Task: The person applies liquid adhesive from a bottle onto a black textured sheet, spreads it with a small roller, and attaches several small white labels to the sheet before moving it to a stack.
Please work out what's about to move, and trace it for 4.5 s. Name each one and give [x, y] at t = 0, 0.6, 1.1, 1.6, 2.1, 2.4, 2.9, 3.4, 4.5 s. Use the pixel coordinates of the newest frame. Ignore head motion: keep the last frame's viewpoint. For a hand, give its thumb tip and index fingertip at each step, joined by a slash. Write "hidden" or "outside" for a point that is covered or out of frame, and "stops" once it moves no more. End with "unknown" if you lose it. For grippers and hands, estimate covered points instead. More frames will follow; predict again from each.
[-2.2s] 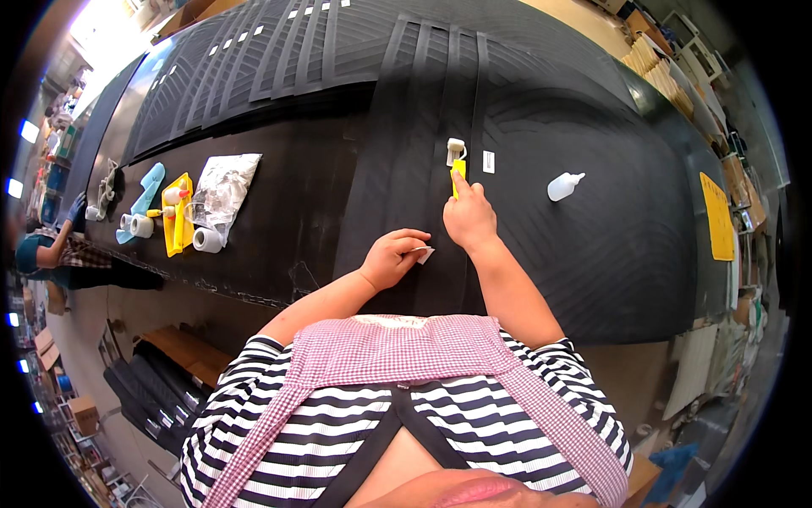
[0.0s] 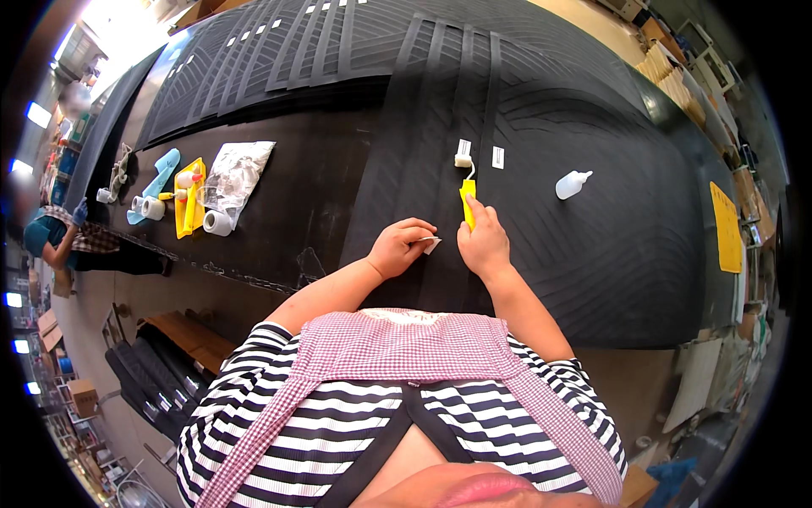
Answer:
small roller with yellow handle: [468, 190] [454, 205] [362, 224] [323, 224] [310, 235] [313, 235] [317, 234] [316, 234] [310, 240]
white plastic glue bottle: [571, 185] [571, 185] [571, 185] [571, 185] [571, 181] [580, 180] [540, 169] hidden [480, 141]
small stack of white labels: [431, 244] [414, 227] [387, 243] [339, 240] [316, 256] [325, 255] [331, 252] [331, 253] [324, 263]
left hand: [427, 242]/[430, 239] [415, 227]/[424, 228] [385, 239]/[392, 236] [334, 235]/[342, 229] [317, 247]/[328, 238] [326, 250]/[335, 245] [329, 245]/[338, 237] [329, 245]/[337, 237] [324, 257]/[331, 249]
right hand: [464, 225]/[466, 198] [453, 236]/[462, 215] [438, 254]/[444, 235] [571, 203]/[593, 202] [555, 182]/[588, 184] [574, 187]/[583, 185] [553, 168]/[540, 159] [554, 178]/[544, 168] [483, 128]/[478, 135]

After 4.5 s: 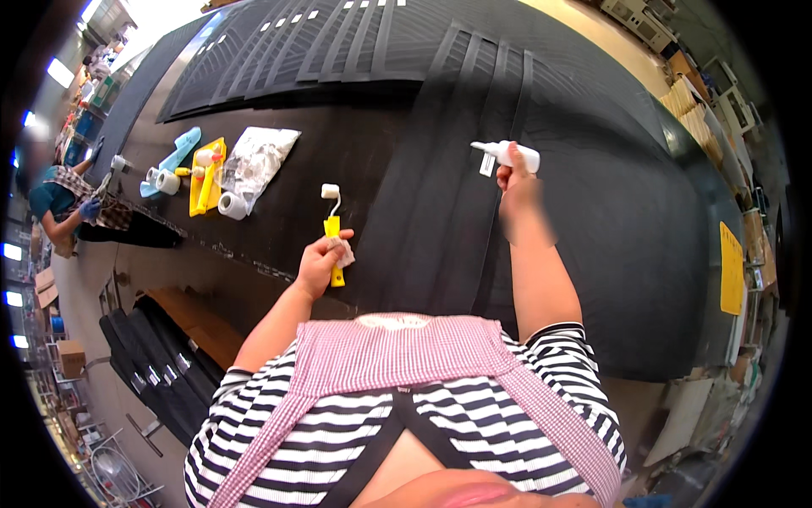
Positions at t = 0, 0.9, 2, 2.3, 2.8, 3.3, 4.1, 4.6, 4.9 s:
white plastic glue bottle: [510, 155] [479, 142] [485, 149] [486, 148] [483, 153] [477, 155] [480, 155] [486, 151] [482, 149]
right hand: [513, 143]/[507, 149] [472, 141]/[476, 145] [480, 148]/[485, 151] [481, 147]/[487, 150] [476, 152]/[481, 155] [470, 153]/[474, 155] [471, 152]/[474, 155] [479, 146]/[482, 149] [473, 144]/[480, 149]

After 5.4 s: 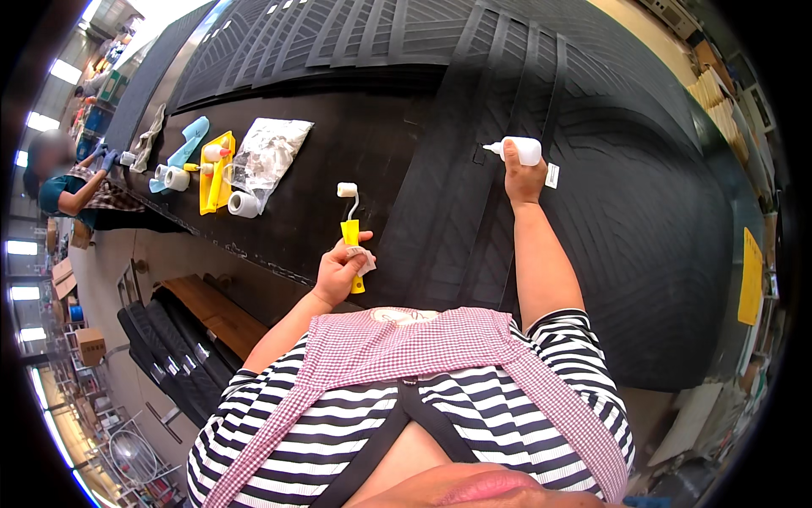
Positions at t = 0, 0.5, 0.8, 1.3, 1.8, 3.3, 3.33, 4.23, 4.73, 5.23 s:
white plastic glue bottle: [518, 151] [517, 153] [519, 154] [608, 223] [608, 230] [601, 235] stops
small stack of white labels: [364, 260] [364, 261] [366, 260] [381, 250] [379, 247] [363, 247] stops
small white label: hidden hidden hidden hidden hidden [470, 182] [471, 180] [476, 158] stops
left hand: [364, 256]/[372, 254] [363, 256]/[371, 253] [366, 257]/[371, 256] [381, 250]/[386, 242] [377, 248]/[380, 246] [367, 244]/[370, 239] stops
right hand: [507, 142]/[511, 145] [507, 144]/[509, 146] [514, 144]/[513, 147] [615, 217]/[609, 207] [619, 232]/[599, 215] [479, 180]/[481, 180] [479, 176]/[482, 176] [485, 152]/[488, 156] [484, 154]/[488, 156] [477, 162]/[485, 151]

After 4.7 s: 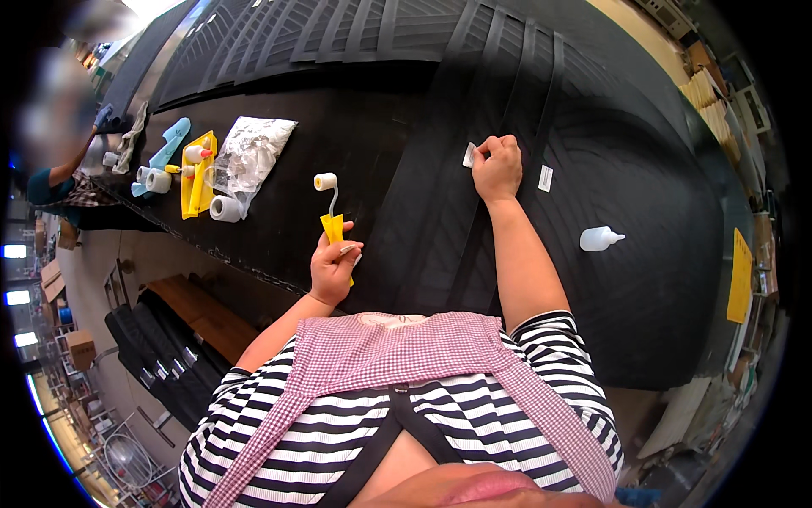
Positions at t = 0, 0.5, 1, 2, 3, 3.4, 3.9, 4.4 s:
small roller with yellow handle: [332, 226] [332, 226] [341, 228] [471, 196] [470, 192] [473, 182] [470, 199] [466, 217]
small stack of white labels: [353, 254] [352, 254] [355, 255] [397, 274] stops
left hand: [359, 250]/[361, 247] [359, 250]/[361, 246] [366, 256]/[369, 253] [404, 278]/[409, 276] stops
right hand: [478, 151]/[483, 153] [471, 160]/[479, 148] [441, 237]/[454, 234] [461, 229]/[474, 196] [457, 224]/[474, 193] [463, 204]/[481, 174] [461, 228]/[477, 195] [454, 249]/[471, 215]

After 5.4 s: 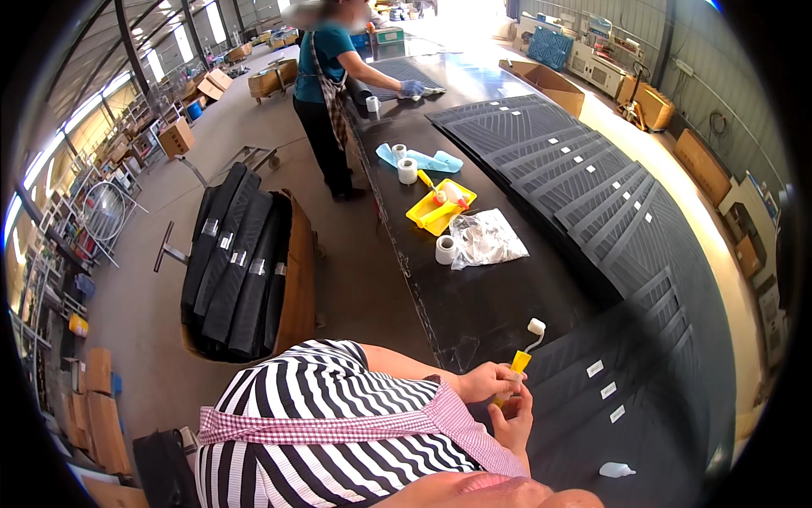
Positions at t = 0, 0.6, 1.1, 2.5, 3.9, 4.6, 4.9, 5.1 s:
small roller with yellow handle: [519, 363] [496, 326] [492, 323] [494, 323] [491, 321] [492, 320] [496, 323] [501, 328]
small stack of white labels: [514, 387] [488, 344] [480, 346] [482, 346] [481, 345] [486, 342] [486, 345] [491, 350]
left hand: [518, 385]/[522, 388] [491, 350]/[494, 349] [489, 346]/[496, 339] [491, 347]/[494, 344] [491, 346]/[493, 343] [492, 344]/[493, 340] [494, 347]/[497, 342] [494, 354]/[497, 351]
right hand: [492, 406]/[519, 383] [529, 426]/[547, 412] [531, 432]/[536, 426] [532, 430]/[537, 425] [531, 428]/[534, 425] [529, 426]/[531, 424] [533, 426]/[536, 423] [536, 430]/[539, 428]

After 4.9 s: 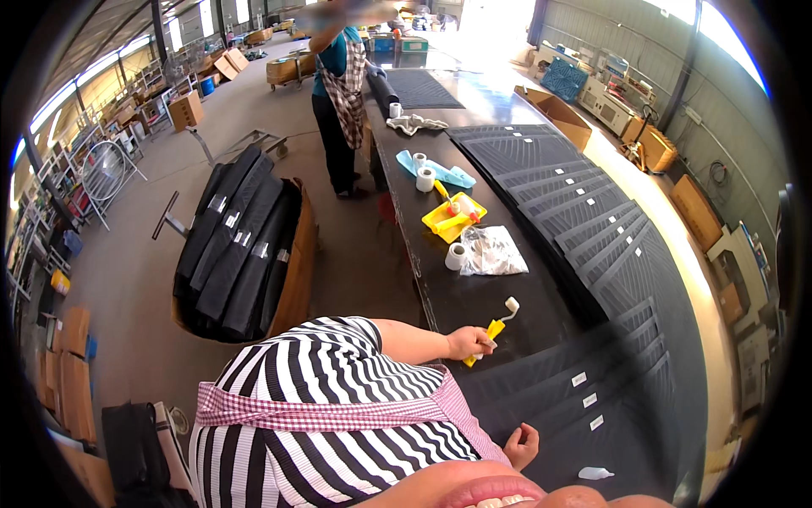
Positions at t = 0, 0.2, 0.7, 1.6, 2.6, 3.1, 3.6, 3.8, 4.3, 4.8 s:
small roller with yellow handle: [494, 330] [498, 336] [499, 342] [530, 320] [493, 323] [492, 324] [489, 322] [480, 315] stops
white plastic glue bottle: [594, 474] [594, 474] [594, 474] [594, 474] [594, 474] [594, 474] [594, 474] [594, 474] [591, 474] [599, 396]
small stack of white labels: [482, 351] [487, 355] [496, 349] [515, 338] [481, 341] [480, 341] [470, 334] stops
left hand: [490, 353]/[492, 349] [490, 358]/[492, 357] [488, 363]/[491, 363] [516, 344]/[518, 344] [484, 344]/[487, 343] [483, 345]/[487, 343] [474, 347]/[483, 344] [470, 338]/[473, 337] stops
right hand: [520, 429]/[523, 427] [523, 434]/[525, 432] [523, 439]/[526, 436] [621, 368]/[597, 361] unknown

